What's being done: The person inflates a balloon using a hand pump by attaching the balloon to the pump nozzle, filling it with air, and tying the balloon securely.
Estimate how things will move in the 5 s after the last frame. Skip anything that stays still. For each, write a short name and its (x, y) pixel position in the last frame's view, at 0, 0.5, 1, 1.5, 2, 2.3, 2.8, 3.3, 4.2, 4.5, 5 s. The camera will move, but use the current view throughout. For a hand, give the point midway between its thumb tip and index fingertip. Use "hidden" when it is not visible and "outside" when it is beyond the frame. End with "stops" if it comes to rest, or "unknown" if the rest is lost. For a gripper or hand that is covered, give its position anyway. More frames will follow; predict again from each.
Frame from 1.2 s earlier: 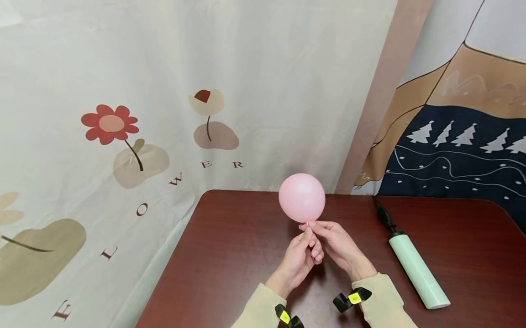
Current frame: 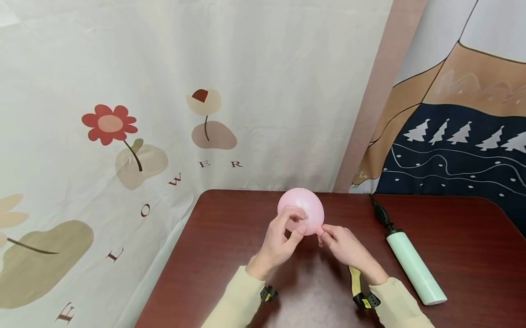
pink inflated balloon: (301, 210) (296, 215) (294, 218) (288, 223) (285, 219) (279, 217) (276, 217) (286, 231) (316, 258) (316, 256) (311, 245)
left hand: (301, 225) (327, 239) (322, 241) (307, 235) (304, 226) (297, 223) (294, 224) (310, 234) (333, 259) (325, 242) (306, 211)
right hand: (312, 237) (311, 239) (312, 244) (314, 244) (323, 249) (332, 254) (343, 261) (360, 232) (331, 208) (320, 218) (316, 224)

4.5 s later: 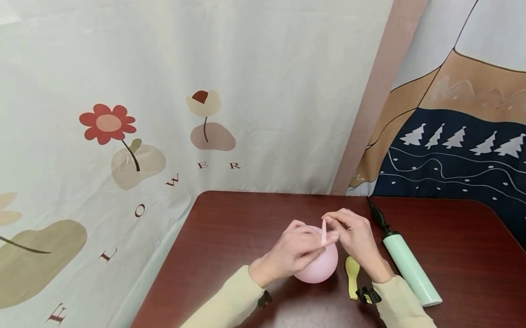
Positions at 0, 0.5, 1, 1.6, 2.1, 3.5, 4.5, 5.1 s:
pink inflated balloon: (314, 258) (309, 246) (303, 232) (302, 230) (313, 261) (309, 279) (313, 278) (320, 265)
left hand: (324, 243) (304, 213) (315, 222) (316, 230) (320, 248) (315, 250) (318, 247) (314, 232)
right hand: (318, 220) (314, 226) (315, 240) (314, 240) (320, 233) (318, 250) (322, 252) (319, 237)

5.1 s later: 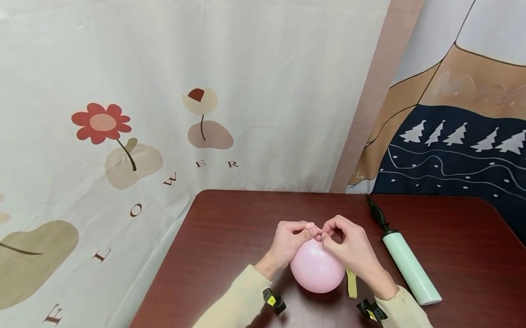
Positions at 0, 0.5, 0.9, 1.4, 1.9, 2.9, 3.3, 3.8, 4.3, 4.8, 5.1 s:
pink inflated balloon: (318, 265) (317, 261) (318, 270) (320, 266) (321, 264) (323, 265) (317, 273) (312, 276) (307, 281) (311, 277) (313, 280)
left hand: (312, 232) (313, 229) (313, 232) (314, 229) (314, 227) (318, 229) (316, 234) (316, 244) (314, 253) (312, 252) (310, 254)
right hand: (318, 237) (312, 234) (314, 239) (317, 235) (316, 232) (322, 236) (321, 243) (320, 247) (316, 248) (313, 246) (311, 246)

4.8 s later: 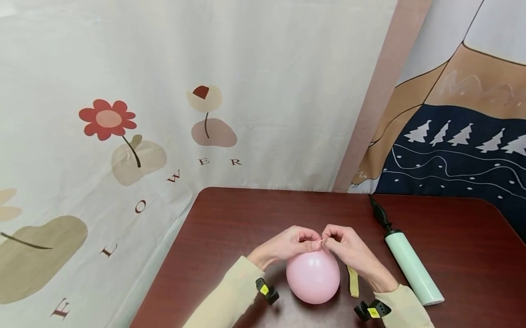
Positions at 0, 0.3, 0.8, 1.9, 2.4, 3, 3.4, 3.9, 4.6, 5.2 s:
pink inflated balloon: (313, 275) (316, 278) (313, 270) (315, 257) (316, 245) (309, 236) (302, 236) (260, 217) (242, 205) (247, 192)
left hand: (315, 250) (313, 253) (314, 243) (310, 235) (297, 219) (285, 225) (285, 231) (244, 212) (226, 198) (227, 193)
right hand: (316, 245) (313, 244) (316, 242) (312, 238) (311, 237) (314, 228) (310, 229) (331, 226) (348, 228) (361, 228)

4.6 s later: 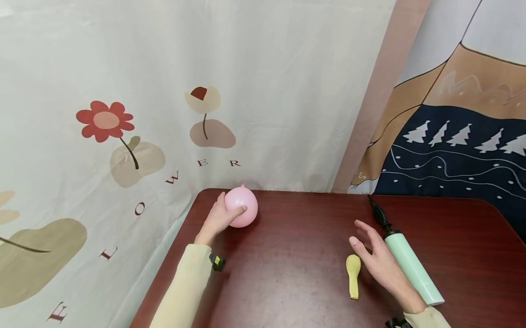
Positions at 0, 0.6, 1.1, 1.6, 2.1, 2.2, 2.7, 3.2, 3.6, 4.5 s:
pink inflated balloon: (241, 207) (246, 193) (258, 194) stops
yellow uninflated balloon: (353, 272) (353, 272) (353, 272) (353, 272) (359, 273) (358, 273) (352, 277) (317, 243) (287, 224) (279, 224)
left hand: (225, 200) (226, 194) (298, 226) (348, 267) (346, 280) (344, 282) (338, 292) (322, 250) (294, 225) (282, 222)
right hand: (348, 229) (360, 228) (384, 234) (402, 240) (405, 244) (404, 245) (403, 245) (399, 242) (394, 244) (395, 250)

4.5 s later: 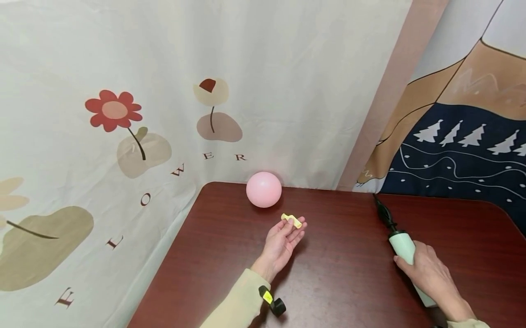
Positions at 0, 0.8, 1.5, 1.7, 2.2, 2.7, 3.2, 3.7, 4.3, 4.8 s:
yellow uninflated balloon: (291, 220) (289, 214) (290, 214) (290, 214) (292, 213) (294, 210) (295, 212) (302, 207) (298, 205) (299, 201)
mint green hand pump: (407, 252) (381, 260) (365, 268) (365, 268) (362, 268) (356, 266) (352, 263) (344, 258) (343, 254) (345, 249)
left hand: (287, 218) (286, 212) (288, 212) (287, 211) (292, 214) (298, 215) (299, 213) (310, 216) (304, 208) (297, 212)
right hand: (400, 250) (370, 257) (355, 270) (356, 271) (353, 270) (346, 267) (341, 264) (334, 256) (331, 252) (335, 248)

